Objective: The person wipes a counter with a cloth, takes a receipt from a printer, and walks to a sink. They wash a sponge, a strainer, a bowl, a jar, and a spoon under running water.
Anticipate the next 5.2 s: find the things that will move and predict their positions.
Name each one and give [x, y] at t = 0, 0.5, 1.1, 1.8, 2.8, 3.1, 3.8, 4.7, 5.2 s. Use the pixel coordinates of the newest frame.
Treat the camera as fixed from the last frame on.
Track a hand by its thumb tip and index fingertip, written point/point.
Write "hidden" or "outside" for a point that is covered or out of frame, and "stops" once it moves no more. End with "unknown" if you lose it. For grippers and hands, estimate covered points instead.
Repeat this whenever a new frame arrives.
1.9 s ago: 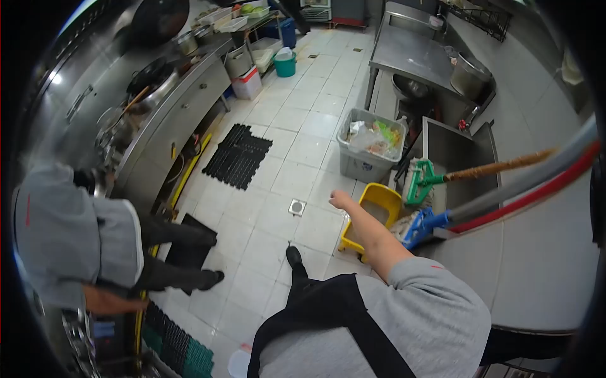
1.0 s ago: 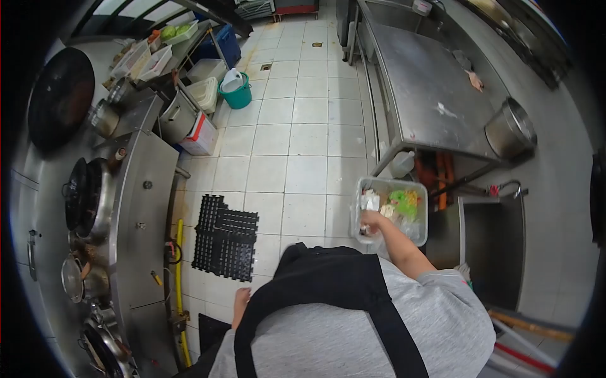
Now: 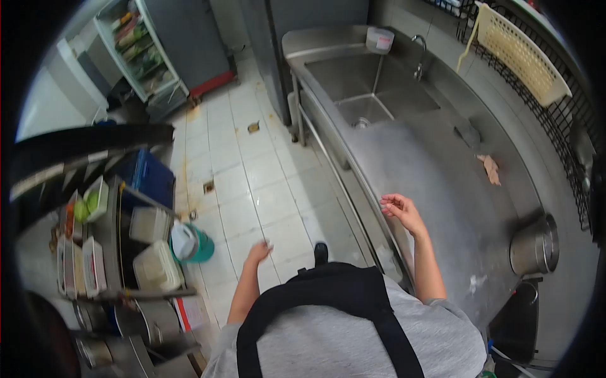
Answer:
green and white sponge: hidden hidden hidden [385, 23] [422, 184] outside hidden hidden outside
left hand: [272, 247]/[265, 244] [239, 221]/[238, 222] [265, 109]/[264, 112] [267, 113]/[266, 116] [296, 151]/[296, 150] [330, 217]/[335, 217] [398, 370]/[402, 366] outside outside
right hand: [387, 205]/[383, 199] [363, 66]/[362, 63] [376, 35]/[382, 34] [382, 25]/[385, 23] [434, 189]/[441, 182] outside outside outside outside

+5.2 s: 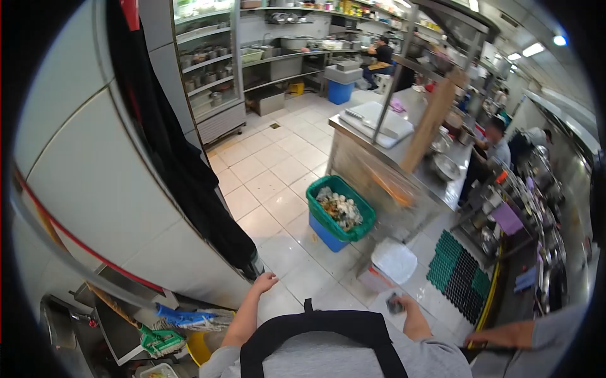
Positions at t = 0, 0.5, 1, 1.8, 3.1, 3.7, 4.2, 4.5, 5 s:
green and white sponge: [395, 304] [315, 152] [310, 121] [331, 110] [287, 48] [279, 49] stops
left hand: [278, 280]/[274, 276] [259, 189]/[258, 191] [261, 128]/[258, 127] [267, 95]/[265, 96] [276, 46]/[272, 45] [270, 44]/[268, 44] [267, 48]/[266, 48] [268, 48]/[265, 50] [271, 46]/[273, 46]
right hand: [390, 303]/[393, 301] [316, 149]/[317, 149] [312, 118]/[311, 121] [331, 107]/[333, 111] [288, 46]/[288, 47] [279, 47]/[279, 48] [272, 49]/[272, 51] [270, 49]/[270, 50] [274, 43]/[273, 43]

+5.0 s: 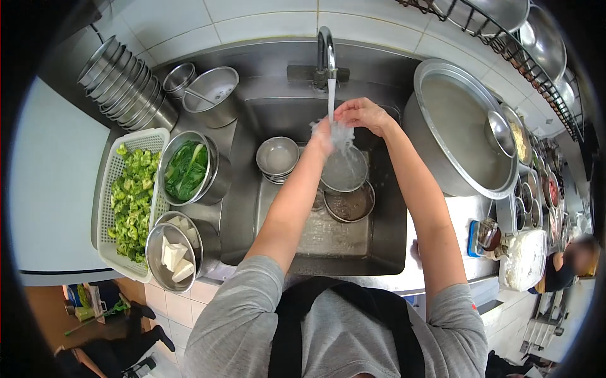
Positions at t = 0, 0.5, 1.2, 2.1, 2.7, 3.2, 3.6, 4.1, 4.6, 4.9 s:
green and white sponge: [337, 135] [320, 136] [332, 133] [320, 119] [326, 113] [225, 91] [225, 87] [224, 80] [456, 257] [479, 270]
left hand: [333, 111]/[342, 114] [308, 116]/[322, 114] [326, 111]/[333, 120] [291, 117]/[316, 111] [327, 97]/[324, 97] [240, 75]/[216, 67] [230, 93]/[222, 94] [242, 55]/[235, 64] [467, 229]/[465, 225] [478, 245]/[475, 225]
right hand: [342, 115]/[338, 114] [314, 114]/[316, 118] [407, 232]/[411, 219] [316, 112]/[321, 105] [340, 97]/[339, 96] [340, 68]/[343, 65] [343, 95]/[349, 88] [356, 172]/[355, 171] [457, 254]/[462, 240] [476, 270]/[486, 261]

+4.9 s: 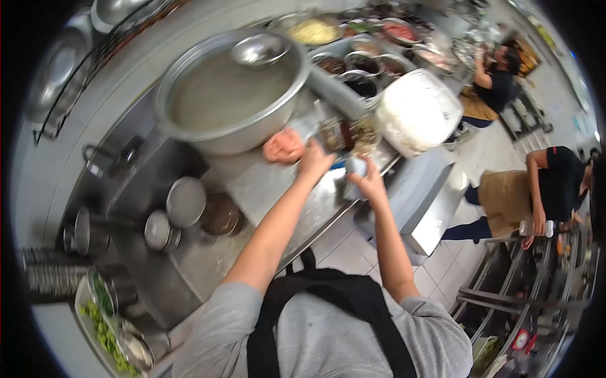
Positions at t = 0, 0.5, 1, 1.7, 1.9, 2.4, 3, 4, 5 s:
green and white sponge: [355, 174] [336, 208] [234, 250] [202, 234] [201, 234] [222, 248] [218, 242] [339, 207] [182, 227]
blue plastic lid: [335, 161] [287, 219] [213, 259] [195, 256] [193, 255] [188, 252] stops
glass jar with dark sauce: [335, 135] [293, 197] [213, 241] [197, 246] [188, 243] stops
small glass jar with yellow liquid: [365, 135] [365, 135] [365, 135] [365, 135] [365, 135] [365, 135] [365, 135] [319, 186] [207, 259]
bunch of metal spoons: hidden hidden hidden hidden hidden hidden hidden [300, 187] [204, 257]
left hand: [334, 153]/[315, 141] [274, 212]/[276, 190] [204, 259]/[201, 239] [194, 262]/[190, 257] [182, 261]/[176, 257] [213, 233]/[215, 233] [209, 258]/[209, 254] [311, 208]/[294, 168] [205, 259]/[196, 250]
right hand: [348, 178]/[359, 158] [334, 213]/[321, 178] [227, 258]/[214, 226] [206, 239]/[193, 223] [203, 238]/[191, 222] [219, 254]/[206, 231] [218, 249]/[210, 224] [338, 205]/[328, 190] [176, 231]/[172, 225]

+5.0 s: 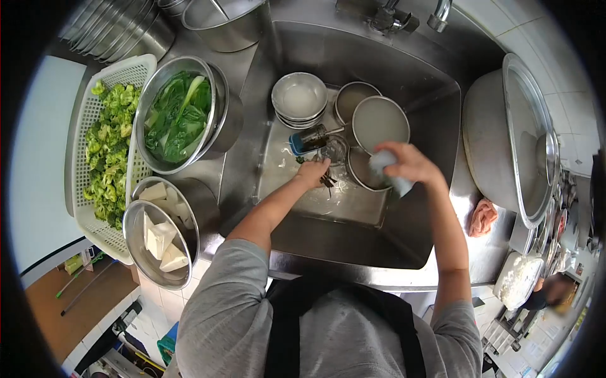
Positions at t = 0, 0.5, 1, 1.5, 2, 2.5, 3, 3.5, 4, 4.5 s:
green and white sponge: [389, 171] [412, 93] [367, 167] [323, 135] [359, 111] [431, 92] [467, 219] stops
bunch of metal spoons: [325, 179] [315, 162] [316, 162] [292, 153] [341, 131] [399, 88] [404, 82] [354, 91] [378, 99] [374, 112]
left hand: [322, 180]/[325, 163] [320, 182]/[333, 175] [321, 146]/[323, 156] [294, 125]/[302, 131] [343, 96]/[351, 108] [415, 58]/[412, 74] [421, 58]/[416, 68] [359, 95]/[352, 81] [391, 88]/[396, 100] [390, 94]/[394, 104]
right hand: [387, 174]/[377, 152] [410, 89]/[410, 67] [366, 164]/[359, 142] [321, 130]/[320, 120] [364, 108]/[364, 81] [435, 91]/[443, 69] [463, 172]/[455, 163] [377, 68]/[377, 58] [382, 69]/[382, 59] [386, 83]/[382, 68]

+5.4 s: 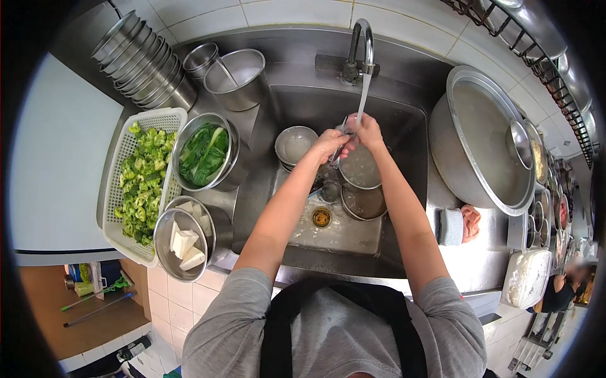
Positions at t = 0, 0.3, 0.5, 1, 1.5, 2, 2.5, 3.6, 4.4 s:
green and white sponge: [451, 226] [451, 226] [451, 226] [423, 196] [366, 168] [354, 163] [401, 182] [449, 213] [460, 234]
bunch of metal spoons: [341, 144] [348, 140] [360, 126] [371, 148] [349, 169] [336, 159] [376, 177] [435, 225] [433, 236]
metal spoon: hidden hidden hidden hidden hidden hidden [388, 189] [444, 229] [457, 226]
left hand: [350, 137]/[353, 140] [357, 141]/[356, 142] [366, 131]/[364, 135] [372, 156]/[370, 157] [353, 180]/[348, 180] [342, 172]/[340, 173] [378, 188]/[377, 191] [437, 235]/[436, 236] [434, 243]/[434, 246]
right hand: [353, 123]/[351, 118] [379, 131]/[383, 124] [430, 195]/[439, 186] [434, 186]/[436, 183] [363, 159]/[363, 158] [367, 166]/[364, 157] [398, 181]/[402, 177] [457, 220]/[456, 215] [459, 233]/[463, 232]

